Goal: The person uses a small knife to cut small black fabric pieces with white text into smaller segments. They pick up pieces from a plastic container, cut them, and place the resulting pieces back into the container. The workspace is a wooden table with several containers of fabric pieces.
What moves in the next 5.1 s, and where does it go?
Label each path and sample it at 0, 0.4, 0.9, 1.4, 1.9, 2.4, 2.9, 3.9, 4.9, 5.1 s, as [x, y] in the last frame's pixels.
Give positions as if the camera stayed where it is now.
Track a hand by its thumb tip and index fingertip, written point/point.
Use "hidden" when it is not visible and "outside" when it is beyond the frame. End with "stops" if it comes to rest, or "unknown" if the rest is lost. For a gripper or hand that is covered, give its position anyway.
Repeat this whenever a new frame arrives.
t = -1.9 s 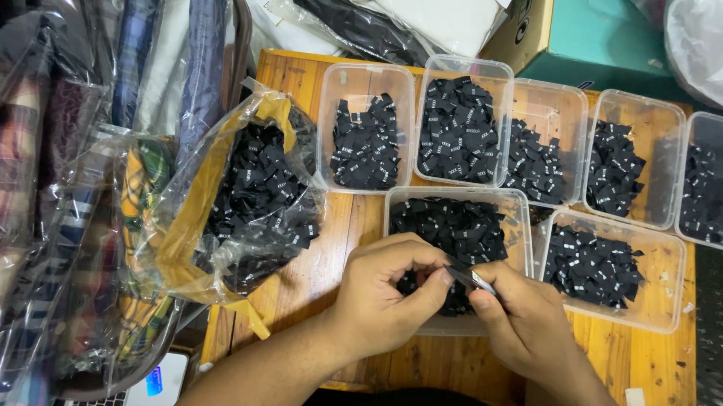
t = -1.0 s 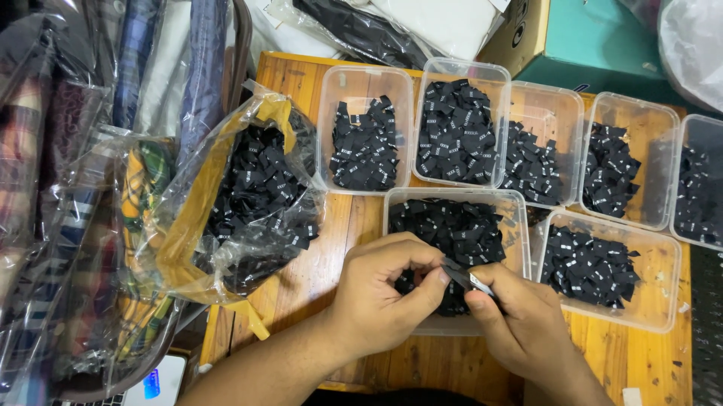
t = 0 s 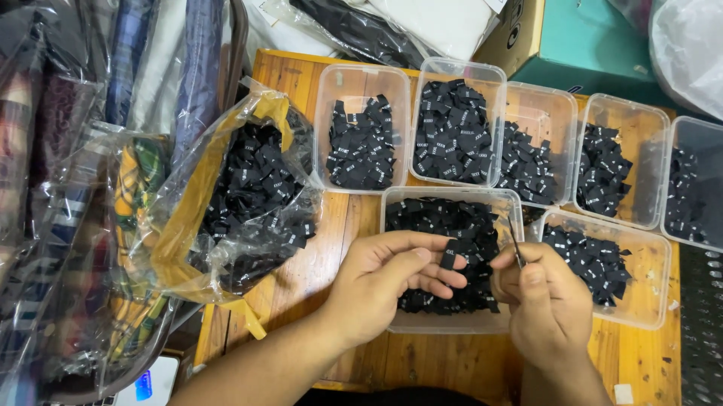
small metal thread snips: [519, 253] [506, 268] [524, 272] [598, 214] [515, 242] [482, 236] [557, 260] [482, 271] [473, 276] [472, 276]
small black fabric label: [448, 258] [465, 271] [477, 280] hidden hidden hidden hidden hidden hidden hidden
small black fabric label: hidden hidden hidden hidden hidden hidden [464, 260] [451, 263] [441, 267] [440, 267]
left hand: [429, 250]/[453, 245] [458, 282]/[468, 269] [462, 288]/[463, 261] [447, 264]/[453, 264] [435, 241]/[446, 235] [401, 240]/[429, 237] [449, 275]/[453, 262] [439, 266]/[443, 263] [440, 272]/[445, 268] [438, 272]/[445, 271]
right hand: [529, 269]/[495, 264] [482, 274]/[479, 258] [491, 277]/[492, 276] [577, 201]/[571, 187] [488, 246]/[513, 250] [488, 255]/[499, 253] [484, 268]/[525, 290] [502, 285]/[473, 294] [472, 288]/[471, 287] [473, 286]/[469, 287]

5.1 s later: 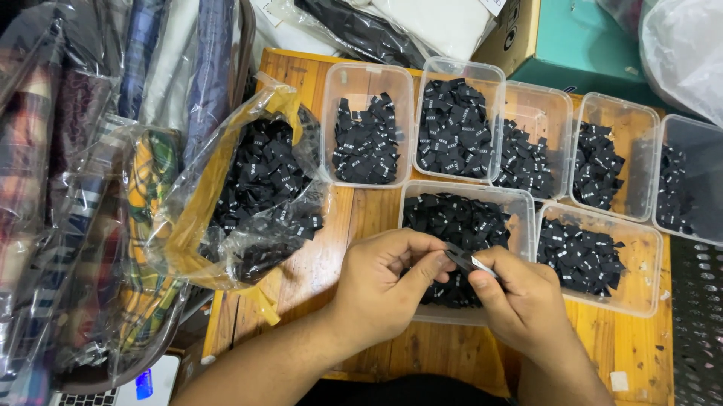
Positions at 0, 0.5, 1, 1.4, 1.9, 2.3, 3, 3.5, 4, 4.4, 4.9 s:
small metal thread snips: [476, 264] [475, 264] [492, 247] [501, 242] [499, 261] [479, 266] [595, 196] [580, 223] [576, 221] [580, 231] [571, 227]
small black fabric label: [448, 251] [448, 253] [450, 242] [446, 245] [438, 263] [440, 262] hidden hidden hidden hidden hidden
left hand: [447, 255]/[453, 255] [446, 257]/[448, 262] [443, 254]/[454, 229] [434, 244]/[452, 221] [429, 250]/[453, 221] [448, 271]/[447, 201] [448, 245]/[459, 237] [421, 239]/[442, 224] [431, 249]/[444, 259] [457, 258]/[470, 269] [472, 256]/[475, 262]
right hand: [477, 272]/[473, 275] [477, 273]/[474, 279] [503, 258]/[486, 272] [514, 255]/[487, 268] [466, 268]/[475, 253] [452, 274]/[454, 262] [575, 188]/[592, 173] [562, 207]/[548, 208] [562, 205]/[559, 200] [563, 208]/[558, 209] [551, 207]/[553, 206]

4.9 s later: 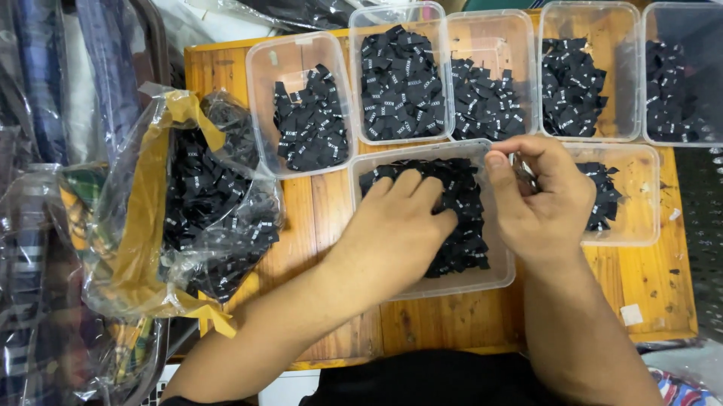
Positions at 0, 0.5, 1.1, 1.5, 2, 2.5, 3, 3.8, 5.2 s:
small metal thread snips: [523, 171] [528, 178] [542, 203] [541, 204] [538, 204] [532, 211] [488, 207] [487, 219] [483, 219]
small black fabric label: hidden hidden [473, 207] [467, 210] [458, 215] [468, 208] [461, 191] [466, 203] [465, 205]
left hand: [426, 224]/[431, 229] [447, 219]/[455, 217] [466, 228]/[464, 222] [451, 190]/[465, 210] [447, 187]/[465, 222] [469, 216]/[465, 219] [448, 193]/[450, 202] [456, 207]/[460, 210] [456, 209]/[458, 212]
right hand: [497, 154]/[500, 151] [489, 161]/[491, 154] [495, 200]/[483, 193] [491, 199]/[486, 208] [485, 198]/[484, 208] [478, 206]/[476, 213] [495, 219]/[477, 239] [486, 231]/[483, 246] [484, 232]/[478, 244]

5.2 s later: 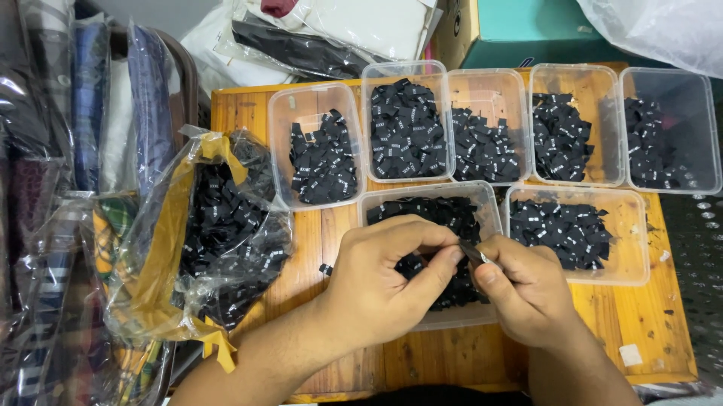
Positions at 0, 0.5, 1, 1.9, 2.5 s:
small metal thread snips: [480, 256] [484, 253] [476, 256] [505, 249] [505, 252]
left hand: [456, 248]/[458, 251] [455, 249]/[458, 255] [454, 254]/[454, 261] [447, 238]/[459, 221] [461, 245]/[463, 226]
right hand: [482, 268]/[476, 280] [488, 264]/[481, 282] [479, 267]/[474, 282] [470, 261]/[470, 251] [464, 259]/[482, 278]

